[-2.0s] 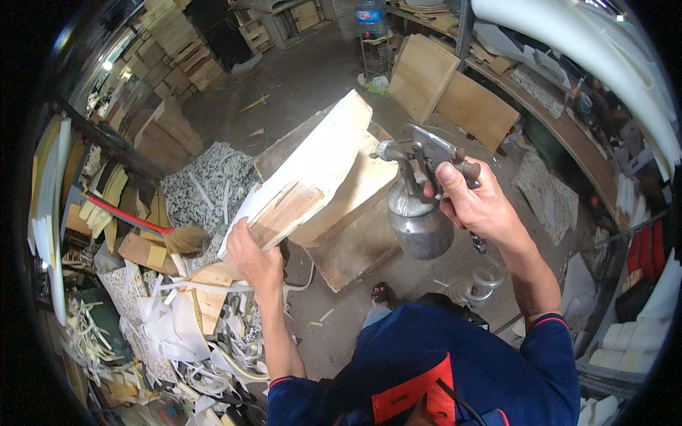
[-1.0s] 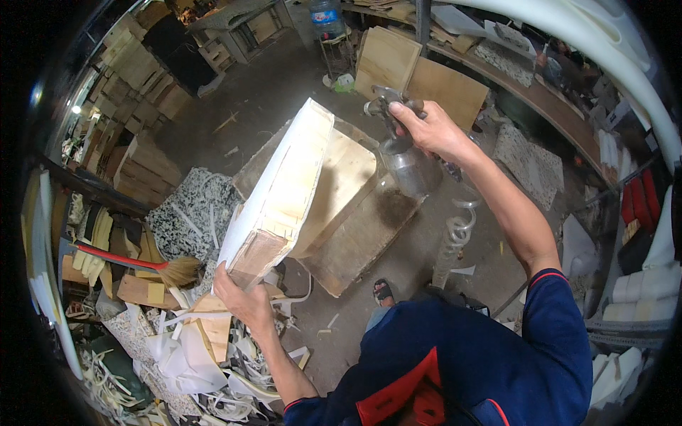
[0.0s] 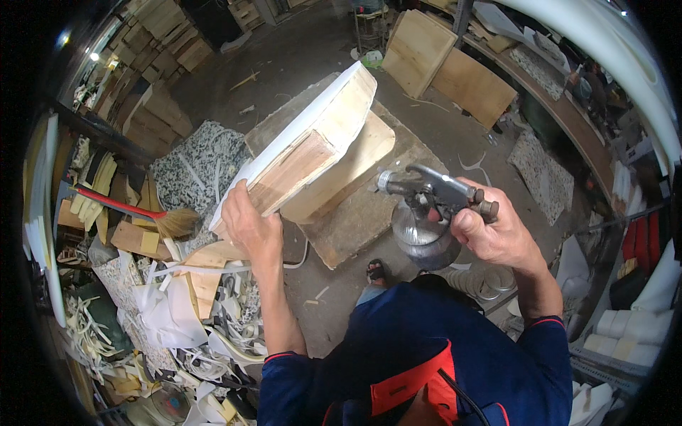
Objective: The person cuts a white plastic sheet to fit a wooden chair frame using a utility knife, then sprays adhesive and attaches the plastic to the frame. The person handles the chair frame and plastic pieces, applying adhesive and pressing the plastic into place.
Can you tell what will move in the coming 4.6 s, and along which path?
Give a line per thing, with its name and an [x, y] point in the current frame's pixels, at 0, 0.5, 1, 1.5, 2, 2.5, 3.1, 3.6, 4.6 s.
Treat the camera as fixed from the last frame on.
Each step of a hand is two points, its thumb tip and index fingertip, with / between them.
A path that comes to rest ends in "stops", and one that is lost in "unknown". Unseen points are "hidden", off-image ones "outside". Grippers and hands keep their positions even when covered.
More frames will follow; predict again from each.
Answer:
curved wooden chair frame with white foam face: [300, 152] [299, 156] [308, 157] [321, 154] [327, 167] [311, 165] [307, 178] [315, 175] [344, 160]
metal adhesive spray gun: [429, 213] [435, 213] [461, 220] [503, 259] [490, 306] [481, 319] [479, 319] [466, 317] [460, 302]
left hand: [262, 212]/[242, 182] [265, 207]/[249, 175] [257, 206]/[248, 169] [261, 175]/[266, 132] [298, 149]/[307, 139] [269, 143]/[290, 124] [259, 154]/[288, 122] [236, 140]/[270, 112] [244, 271]/[248, 252]
right hand: [449, 218]/[441, 217] [461, 221]/[446, 213] [488, 228]/[471, 223] [510, 270]/[506, 266] [500, 311]/[496, 314] [492, 324]/[490, 325] [479, 330]/[481, 328] [462, 327]/[464, 329] [454, 311]/[457, 313]

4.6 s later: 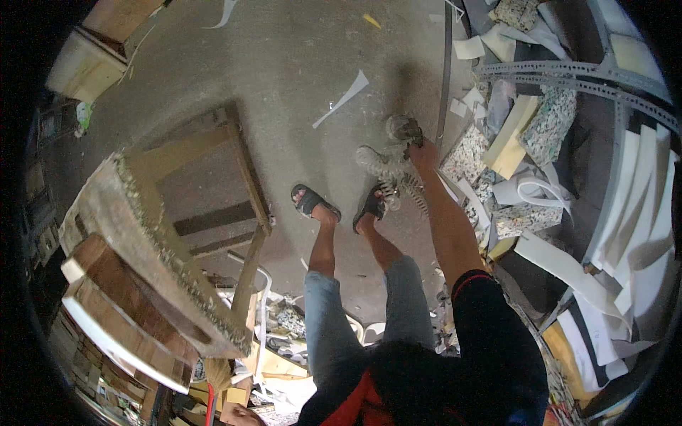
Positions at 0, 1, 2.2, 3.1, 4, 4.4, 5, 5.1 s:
long white foam strip: [570, 277] [570, 277] [570, 277] [584, 363] [539, 385] [536, 381] [498, 364] [436, 385]
left hand: [248, 402]/[228, 404] [306, 397]/[301, 395] [284, 320]/[266, 300] [549, 359]/[564, 336] outside/[561, 411] [516, 417]/[527, 394] [495, 409]/[497, 341] outside/[541, 407]
right hand: [411, 146]/[417, 143] [421, 180]/[429, 176] [570, 297]/[567, 299] [582, 387]/[586, 380] outside outside/[538, 425] [475, 416]/[475, 411] [454, 410]/[448, 404]

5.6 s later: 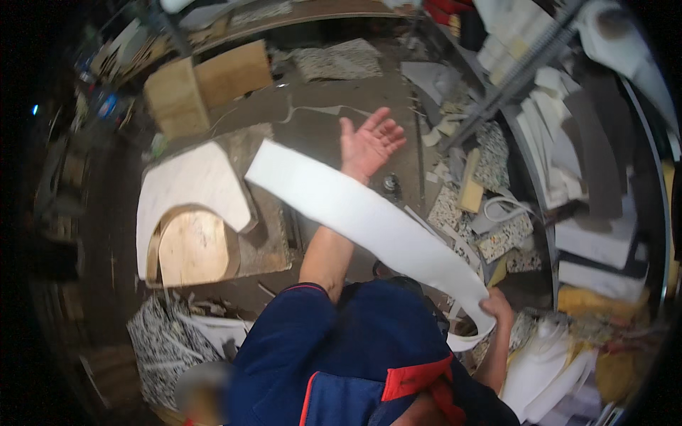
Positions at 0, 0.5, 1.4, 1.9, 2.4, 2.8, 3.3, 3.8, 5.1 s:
curved wooden chair frame with white foam face: [192, 186] [192, 186] [192, 186] [188, 187] [202, 187] [189, 197] [148, 212] [132, 230] [119, 239]
long white foam strip: [389, 232] [354, 231] [356, 200] [377, 203] [384, 278] [372, 279] [367, 255] [323, 231] [177, 236]
left hand: [343, 117]/[387, 111] [371, 138]/[410, 139] [309, 208]/[304, 204] [201, 164]/[189, 146] [202, 173]/[203, 159] [187, 184]/[191, 161] [124, 245]/[117, 219] [112, 263]/[104, 237] [158, 266]/[125, 258]
right hand: [483, 304]/[481, 298] [402, 245]/[416, 203] [378, 215]/[371, 204] [397, 214]/[398, 203] [424, 291]/[432, 282] [409, 288]/[417, 280] [392, 253]/[399, 242] [342, 229]/[346, 218] [184, 217]/[176, 213]

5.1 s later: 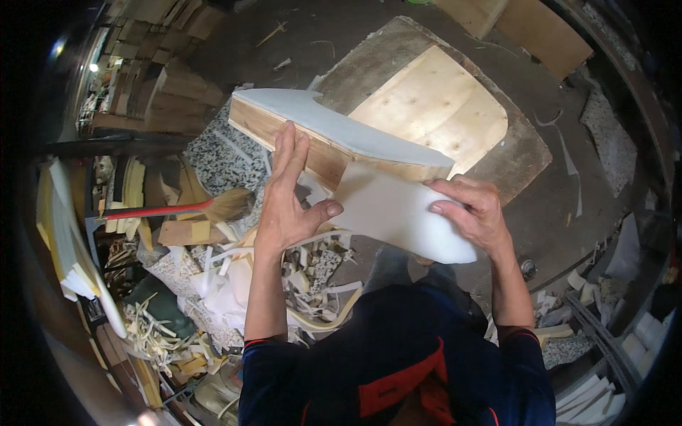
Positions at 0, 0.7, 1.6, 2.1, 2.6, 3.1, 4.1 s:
curved wooden chair frame with white foam face: [325, 136] [360, 116] [360, 123] [300, 145] [261, 141] [298, 146] [395, 133]
long white foam strip: [405, 216] [407, 200] [403, 198] [421, 201] [419, 197] [417, 192] [422, 204]
left hand: [345, 209]/[304, 134] [342, 184]/[301, 127] [334, 171]/[301, 129] [347, 165]/[313, 124] [354, 182]/[319, 117] [348, 182]/[309, 113] [336, 171]/[296, 127]
right hand: [434, 207]/[430, 187] [428, 197]/[427, 173] [423, 185]/[428, 154] [355, 221]/[371, 158] unknown

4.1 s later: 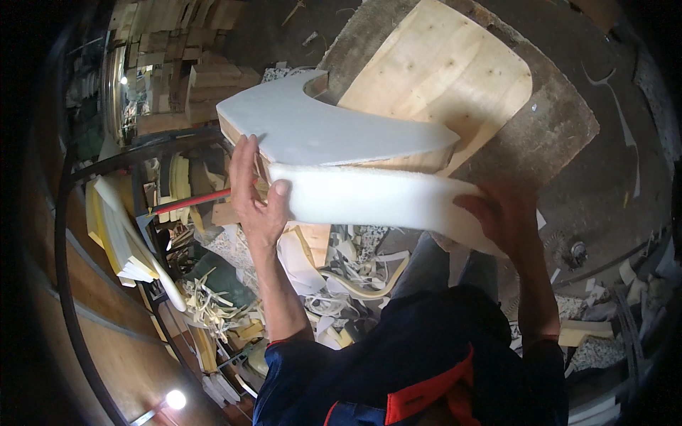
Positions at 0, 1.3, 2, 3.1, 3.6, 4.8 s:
curved wooden chair frame with white foam face: [325, 133] [347, 118] [353, 118] [360, 126] [355, 127] [274, 100]
long white foam strip: [394, 202] [423, 183] [435, 176] [443, 170] [444, 168] [336, 135]
left hand: [287, 178]/[253, 137] [358, 156]/[355, 139] [401, 151]/[400, 132] [397, 162]/[397, 142] [402, 154]/[405, 138] [270, 59]/[292, 35]
right hand: [461, 202]/[477, 193] [440, 173]/[455, 166] [442, 167]/[458, 154] [462, 153]/[476, 155] [469, 150]/[487, 136] [306, 116]/[383, 65]

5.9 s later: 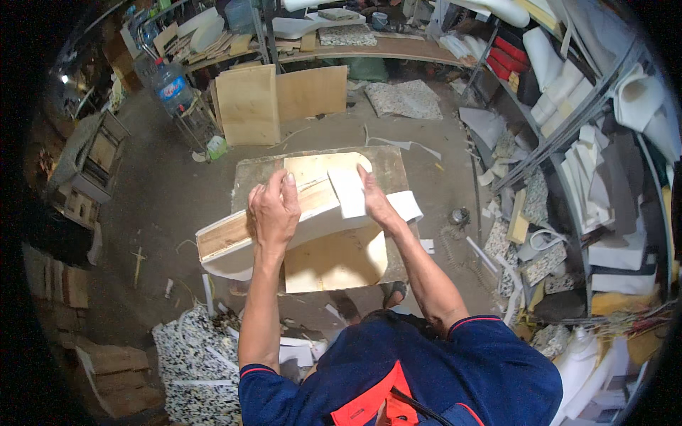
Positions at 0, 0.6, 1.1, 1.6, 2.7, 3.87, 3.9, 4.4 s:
curved wooden chair frame with white foam face: [286, 218] [304, 219] [302, 215] [373, 197] [332, 214] [341, 225] [346, 220] [334, 205]
long white foam strip: [357, 194] [355, 197] [342, 151] [381, 113] [330, 171] [317, 162] [321, 158] [316, 170]
left hand: [295, 179]/[283, 169] [295, 226]/[284, 195] [267, 251]/[257, 173] [307, 222]/[251, 171] [274, 298]/[237, 286] [234, 324]/[223, 287] [248, 319]/[235, 284] [298, 274]/[240, 275]
right hand: [368, 174]/[357, 168] [395, 178]/[373, 187] [437, 138]/[395, 135] [561, 61]/[497, 43] [374, 229]/[365, 181] [416, 121]/[412, 126] [415, 117]/[411, 118] [415, 119]/[416, 118]

